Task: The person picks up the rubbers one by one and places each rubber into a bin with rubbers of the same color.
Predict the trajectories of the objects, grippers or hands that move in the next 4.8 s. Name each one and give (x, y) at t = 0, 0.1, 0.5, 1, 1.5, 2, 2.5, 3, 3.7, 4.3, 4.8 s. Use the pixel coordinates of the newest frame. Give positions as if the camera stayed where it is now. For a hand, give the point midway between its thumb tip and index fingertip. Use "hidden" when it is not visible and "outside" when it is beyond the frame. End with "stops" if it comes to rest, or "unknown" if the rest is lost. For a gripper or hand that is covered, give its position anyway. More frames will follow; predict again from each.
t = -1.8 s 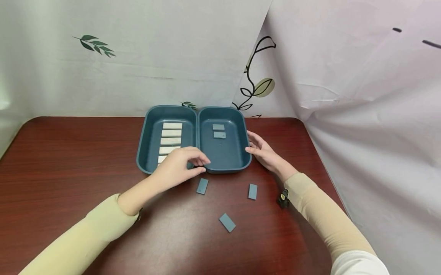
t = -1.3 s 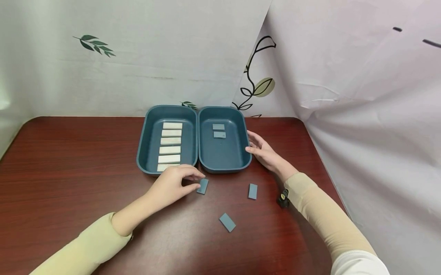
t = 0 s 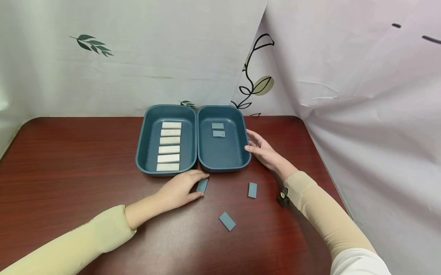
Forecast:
blue-gray rectangular eraser: (202, 186) (202, 186) (202, 187) (200, 189) (199, 194) (197, 196) (199, 186) (206, 166) (213, 143) (216, 136) (219, 140)
left hand: (201, 186) (201, 186) (201, 187) (200, 190) (198, 193) (193, 198) (195, 187) (200, 165) (207, 142) (213, 134) (215, 138)

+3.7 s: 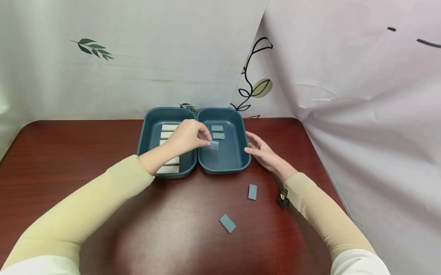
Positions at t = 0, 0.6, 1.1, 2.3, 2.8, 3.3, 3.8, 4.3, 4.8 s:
left hand: (207, 144) (212, 136) (215, 140) (215, 140) (215, 141) (215, 142) (215, 142) (216, 140) (220, 144)

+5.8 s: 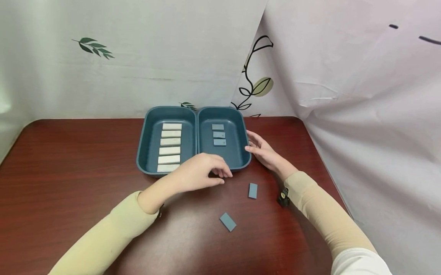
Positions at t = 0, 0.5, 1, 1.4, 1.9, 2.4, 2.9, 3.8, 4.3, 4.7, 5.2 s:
blue-gray rectangular eraser: (228, 222) (228, 222) (228, 222) (228, 222) (228, 222) (226, 223) (225, 224) (226, 191) (225, 162) (221, 151) (222, 150)
left hand: (225, 182) (222, 200) (223, 210) (225, 220) (224, 225) (221, 226) (221, 226) (223, 190) (220, 162) (215, 150) (217, 150)

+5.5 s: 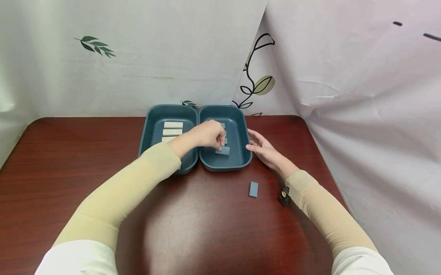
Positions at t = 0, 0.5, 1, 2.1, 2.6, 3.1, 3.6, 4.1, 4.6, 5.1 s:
left hand: (218, 148) (218, 149) (217, 149) (217, 147) (217, 147) (216, 147) (217, 147) (221, 146) (232, 154) (244, 164)

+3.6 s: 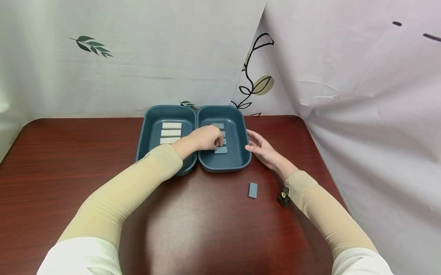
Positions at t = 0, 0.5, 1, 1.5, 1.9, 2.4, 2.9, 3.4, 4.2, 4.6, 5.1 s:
left hand: (216, 148) (220, 147) (231, 155) (243, 165) (252, 176) (258, 186) (260, 192) (256, 191) (255, 194) (254, 194) (247, 197)

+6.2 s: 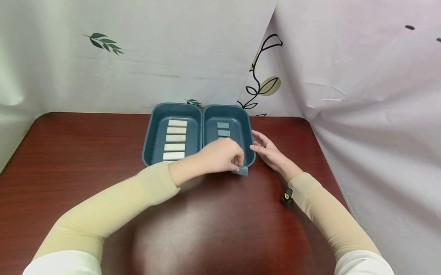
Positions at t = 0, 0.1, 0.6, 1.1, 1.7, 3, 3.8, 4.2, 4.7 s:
blue-gray rectangular eraser: (240, 170) (238, 163) (230, 153) (227, 156) stops
left hand: (238, 170) (236, 163) (227, 153) (224, 156) (223, 157) (223, 156) (223, 155) (222, 155) (218, 150)

